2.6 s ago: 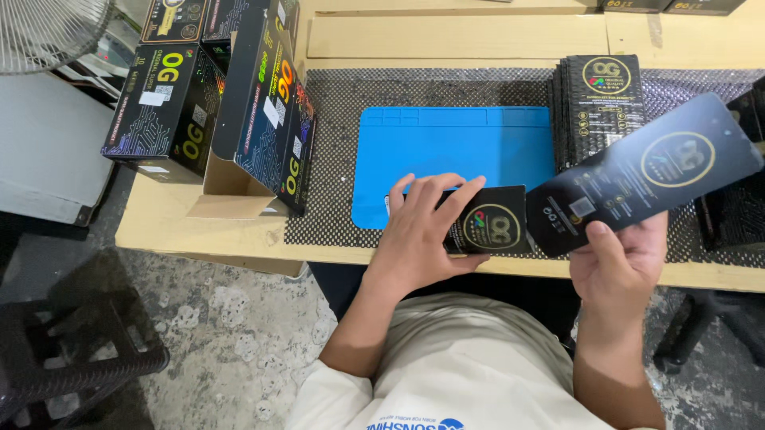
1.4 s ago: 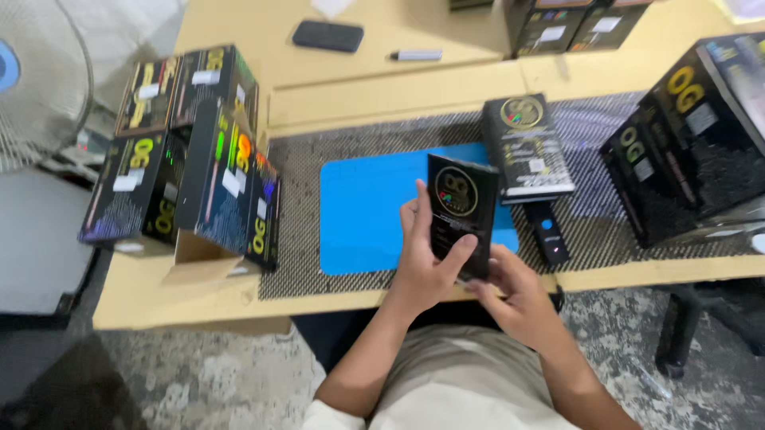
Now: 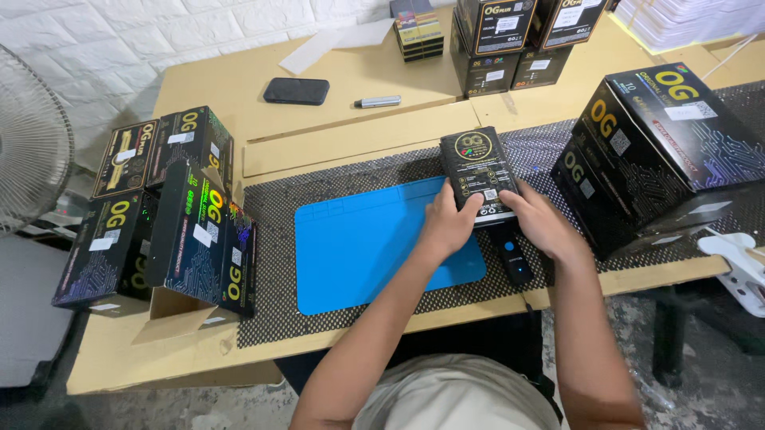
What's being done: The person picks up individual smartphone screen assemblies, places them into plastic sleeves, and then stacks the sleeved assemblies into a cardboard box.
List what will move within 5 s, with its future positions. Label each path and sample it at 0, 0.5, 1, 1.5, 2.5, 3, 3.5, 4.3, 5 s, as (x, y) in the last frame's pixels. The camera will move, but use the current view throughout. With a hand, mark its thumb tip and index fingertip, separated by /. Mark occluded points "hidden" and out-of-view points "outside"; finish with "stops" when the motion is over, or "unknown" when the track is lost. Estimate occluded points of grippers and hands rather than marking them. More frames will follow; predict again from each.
stack of black OG packets: (478, 179) (431, 201) (421, 221) (423, 221) (427, 235) (464, 236) (491, 236) (551, 254) (570, 255)
black OG cardboard box: (201, 248) (201, 248) (201, 248) (201, 248) (201, 248) (201, 248) (204, 248) (366, 233) (362, 232)
left hand: (487, 192)/(450, 179) (429, 253)/(388, 201) (402, 281)/(357, 220) (404, 279)/(363, 226) (360, 310)/(352, 261) (185, 335)/(151, 334) (198, 309)/(181, 316) (447, 236)/(425, 233) (360, 308)/(368, 307)
right hand: (509, 191)/(510, 180) (450, 257)/(469, 184) (431, 276)/(424, 233) (429, 278)/(418, 258) (412, 280)/(416, 241) unknown

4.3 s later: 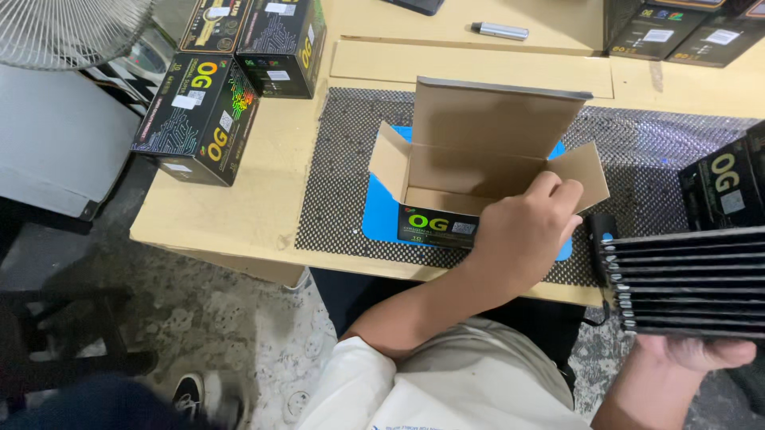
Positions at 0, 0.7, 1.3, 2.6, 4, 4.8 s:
stack of black OG packets: (687, 284) (709, 293) (578, 147) (540, 178) (454, 192) (462, 203)
black OG cardboard box: (478, 185) (505, 185) (485, 200) (530, 216) (469, 204) (467, 208)
left hand: (578, 222)/(560, 209) (476, 267)/(476, 267) (429, 188)/(419, 149) (479, 197)/(473, 142) (395, 193)/(394, 165) (385, 195)/(383, 164)
right hand: (749, 346)/(730, 256) (727, 317)/(730, 247) (535, 221)/(552, 153) (561, 253)/(591, 173) (462, 258)/(472, 157) (424, 253)/(435, 181)

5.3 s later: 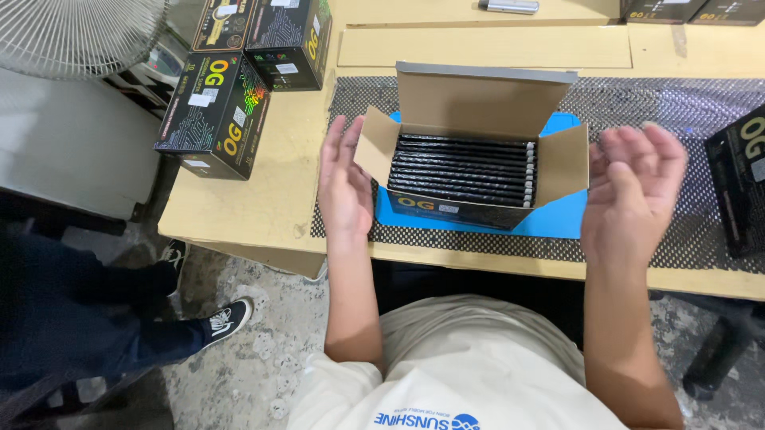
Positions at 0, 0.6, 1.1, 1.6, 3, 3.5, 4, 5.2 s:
black OG cardboard box: (464, 177) (469, 177) (466, 172) (467, 172) (481, 168) (615, 178) outside (738, 166)
left hand: (347, 144)/(341, 118) (412, 161)/(384, 112) (414, 187)/(413, 164) (411, 182)/(410, 165) (456, 198)/(398, 159) (571, 195)/(525, 121) (668, 221)/(669, 177) (656, 246)/(663, 186)
right hand: (612, 163)/(652, 134) (519, 170)/(540, 133) (517, 212)/(530, 166) (523, 198)/(529, 167) (502, 219)/(550, 141) (584, 250)/(696, 190) (715, 195)/outside (678, 228)/outside

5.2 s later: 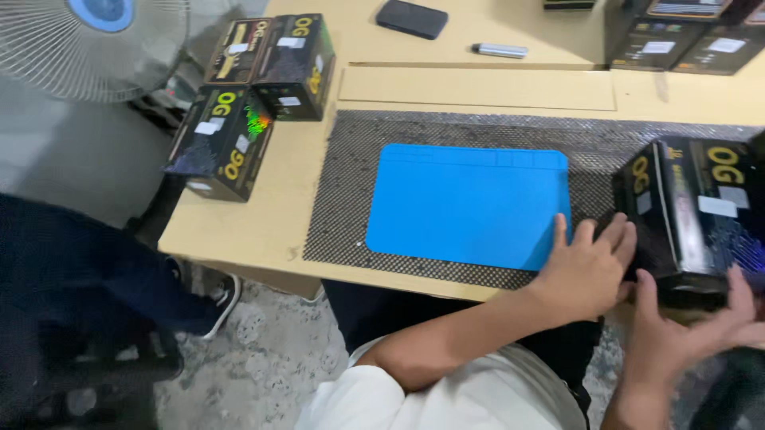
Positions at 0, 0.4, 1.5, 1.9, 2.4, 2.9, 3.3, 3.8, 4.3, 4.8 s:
black OG cardboard box: (693, 215) (682, 252) stops
black OG cardboard box: (220, 141) (220, 141) (198, 220) (305, 233) (495, 237) (542, 213) (516, 316) (494, 275) stops
left hand: (633, 284)/(632, 226) (595, 321)/(607, 262) (265, 248)/(193, 252) (350, 279)/(271, 247) (476, 276)/(414, 213) (506, 308)/(473, 239) (454, 335)/(437, 228) (456, 281)/(418, 216) (460, 283)/(410, 232) (450, 282)/(414, 229)
right hand: (649, 270)/(732, 271) (635, 316)/(671, 311) (374, 314)/(364, 291) (422, 273)/(439, 198) (544, 244)/(582, 193) (607, 228)/(566, 197) (596, 238)/(544, 234) (524, 286)/(568, 197) (520, 281)/(566, 201) (532, 279)/(571, 201)

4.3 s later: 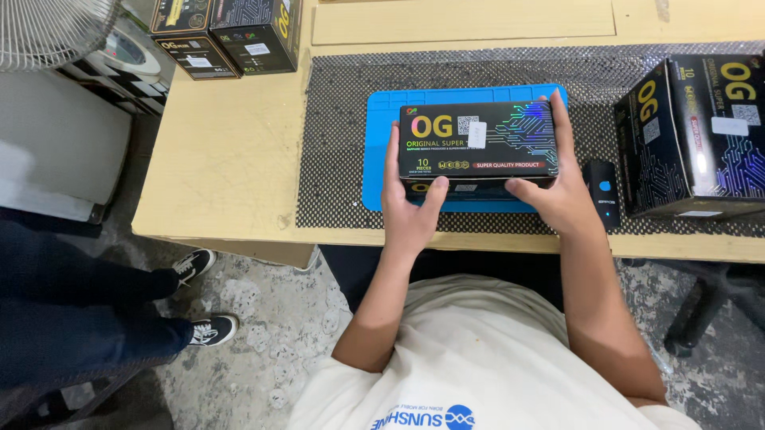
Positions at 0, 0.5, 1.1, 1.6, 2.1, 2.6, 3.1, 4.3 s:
left hand: (443, 177)/(392, 124) (433, 178)/(396, 119) (439, 174)/(387, 121) (441, 180)/(400, 153) (427, 198)/(402, 160) (448, 185)/(410, 120) (493, 165)/(440, 87) (409, 182)/(376, 140)
right hand: (507, 183)/(562, 91) (519, 178)/(568, 89) (510, 168)/(556, 85) (527, 181)/(563, 125) (556, 199)/(568, 153) (579, 182)/(637, 87) (513, 150)/(546, 73) (557, 184)/(575, 135)

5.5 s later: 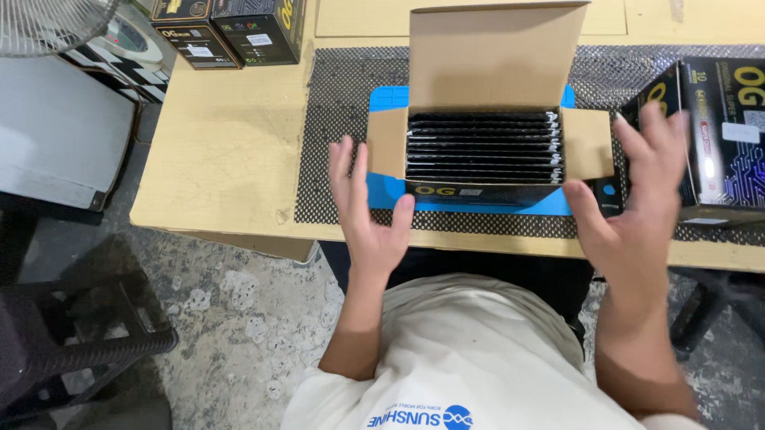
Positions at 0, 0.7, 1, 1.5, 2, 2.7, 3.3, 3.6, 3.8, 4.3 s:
black OG cardboard box: (484, 153) (486, 162) (486, 164) (487, 161) (488, 158) (500, 156) (497, 112) (486, 102) (483, 102) (451, 92)
stack of black OG packets: (483, 147) (465, 153) (463, 154) (466, 154) (470, 151) (478, 147) hidden hidden hidden (536, 103)
left hand: (408, 197)/(365, 148) (494, 232)/(481, 181) (494, 232)/(482, 181) (493, 239)/(490, 196) (489, 246)/(488, 197) (468, 225)/(449, 182) (478, 152)/(430, 67) (463, 133)/(422, 53) (458, 130)/(420, 51) (418, 113)/(391, 44)
right hand: (572, 177)/(613, 126) (469, 141)/(477, 119) (466, 143)/(473, 127) (473, 143)/(478, 113) (477, 203)/(478, 118) (481, 184)/(485, 130) (483, 107)/(483, 95) (477, 99)/(470, 93) (477, 96)/(463, 93) (520, 105)/(506, 104)

